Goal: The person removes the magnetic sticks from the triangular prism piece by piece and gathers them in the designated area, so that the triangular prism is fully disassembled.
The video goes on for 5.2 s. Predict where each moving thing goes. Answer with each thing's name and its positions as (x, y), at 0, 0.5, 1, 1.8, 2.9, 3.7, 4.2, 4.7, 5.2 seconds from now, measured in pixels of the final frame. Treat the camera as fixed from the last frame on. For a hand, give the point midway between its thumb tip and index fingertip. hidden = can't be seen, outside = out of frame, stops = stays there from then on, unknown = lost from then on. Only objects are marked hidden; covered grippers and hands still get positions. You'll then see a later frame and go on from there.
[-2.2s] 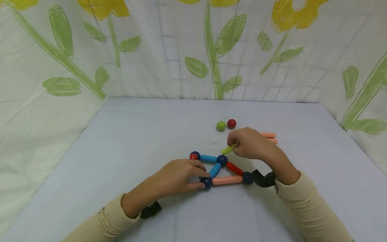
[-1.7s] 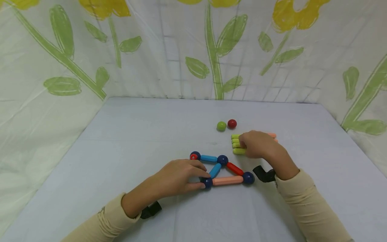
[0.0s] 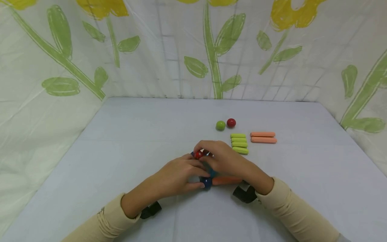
short red magnetic stick: (198, 155) (219, 146) (236, 156) (238, 154) hidden (242, 153) stops
dark blue magnetic ball: (243, 173) (240, 170) (227, 166) (224, 165) (227, 157) (244, 123) (241, 124) stops
short red magnetic stick: (230, 165) (227, 163) (215, 159) (212, 158) stops
long peach magnetic stick: (227, 181) (220, 175) (208, 170) stops
dark blue magnetic ball: (217, 157) (214, 156) (203, 152) stops
short light blue magnetic stick: (203, 156) (201, 155) (189, 152) stops
dark blue magnetic ball: (193, 155) (188, 153) (176, 150) stops
short light blue magnetic stick: (212, 173) (207, 166) (196, 162) stops
dark blue magnetic ball: (207, 182) (200, 178) (189, 175) stops
left hand: (204, 182) (198, 179) (186, 175) stops
right hand: (194, 158) (216, 149) (235, 157) (237, 153) (222, 164) (238, 124) (238, 123) (236, 125) (210, 155)

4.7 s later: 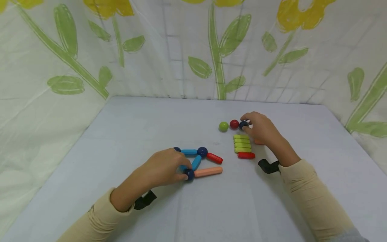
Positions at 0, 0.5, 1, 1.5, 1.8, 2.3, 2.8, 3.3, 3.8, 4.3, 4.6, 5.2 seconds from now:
short red magnetic stick: (215, 159) (215, 158) (213, 158) (226, 164) (237, 166) (247, 161) (245, 160) (247, 160) stops
long peach magnetic stick: (209, 172) (209, 172) (209, 172) (209, 172) (209, 172) (209, 172) (209, 172) (209, 172) (207, 174) (213, 178) (219, 174) (243, 152)
right hand: (239, 126) (213, 156) (215, 162) (228, 167) (242, 167) (250, 162) (244, 162) (215, 165) (207, 176) (211, 180) (220, 176) (242, 155)

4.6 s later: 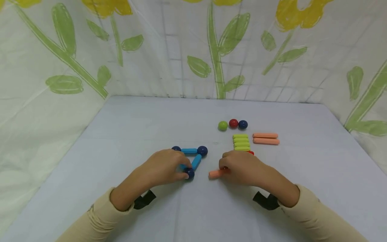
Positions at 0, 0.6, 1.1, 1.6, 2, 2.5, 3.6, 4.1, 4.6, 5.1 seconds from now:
long peach magnetic stick: (218, 173) (242, 151) (259, 146) (263, 146) (263, 146) hidden (267, 146) stops
dark blue magnetic ball: (203, 151) (203, 151) (203, 151) (203, 151) (203, 151) (214, 163) (228, 163) (251, 132) (256, 124) (255, 126)
short light blue magnetic stick: (189, 151) (189, 151) (189, 151) (189, 151) (189, 151) (202, 156) (207, 162) stops
dark blue magnetic ball: (176, 149) (176, 149) (176, 149) (176, 149) (176, 149) (191, 149) (199, 151) stops
short light blue magnetic stick: (183, 167) (183, 167) (183, 167) (183, 167) (183, 167) (191, 157) (196, 161) stops
short light blue magnetic stick: (197, 161) (197, 161) (197, 161) (197, 161) (197, 161) (202, 169) (204, 177) stops
right hand: (219, 175) (241, 155) (253, 149) (262, 147) (265, 146) (241, 152) (222, 168) (244, 135) (251, 126) (250, 127)

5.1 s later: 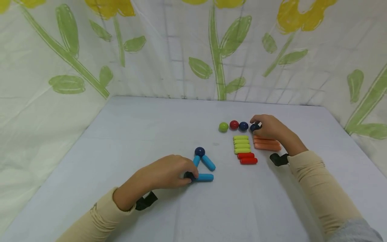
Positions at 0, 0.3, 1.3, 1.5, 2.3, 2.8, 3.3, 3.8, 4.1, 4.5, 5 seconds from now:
short light blue magnetic stick: (208, 163) (211, 166) (214, 172) (214, 173) (233, 177) (248, 169) stops
dark blue magnetic ball: (200, 152) (204, 154) (209, 155) (209, 155) (209, 155) (212, 157) (213, 158) (213, 159) (214, 160) (225, 152) (255, 125)
short light blue magnetic stick: (197, 161) (199, 163) (202, 162) (202, 162) (202, 162) (204, 163) stops
right hand: (251, 128) (251, 127) (210, 163) (212, 169) (233, 179) (250, 170) (239, 165) (211, 159) (208, 164) (219, 155) (248, 127)

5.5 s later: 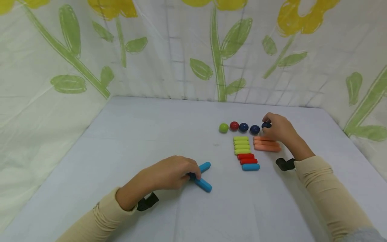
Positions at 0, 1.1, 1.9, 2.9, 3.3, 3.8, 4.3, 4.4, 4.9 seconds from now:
short light blue magnetic stick: (204, 167) (204, 167) hidden (244, 182) (249, 175) (251, 174) stops
short light blue magnetic stick: (204, 185) (204, 185) (204, 185) (205, 182) (205, 182) (207, 180) (206, 178) (204, 179) (211, 182)
right hand: (262, 126) (221, 147) (200, 173) (244, 184) (250, 177) (237, 175) (207, 179) (205, 179) (211, 184)

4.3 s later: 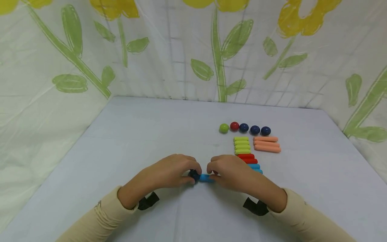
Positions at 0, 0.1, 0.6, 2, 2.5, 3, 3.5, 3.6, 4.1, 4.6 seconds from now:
short light blue magnetic stick: (206, 178) (205, 178) (211, 181) (253, 179) (254, 179) stops
dark blue magnetic ball: (194, 175) (193, 176) (193, 176) (203, 180) (203, 180) (204, 185) (231, 159) (243, 145) (280, 126) hidden
right hand: (208, 178) (206, 179) (212, 184) (255, 179) (225, 185) (199, 200) (227, 163) (238, 151) (275, 125) unknown

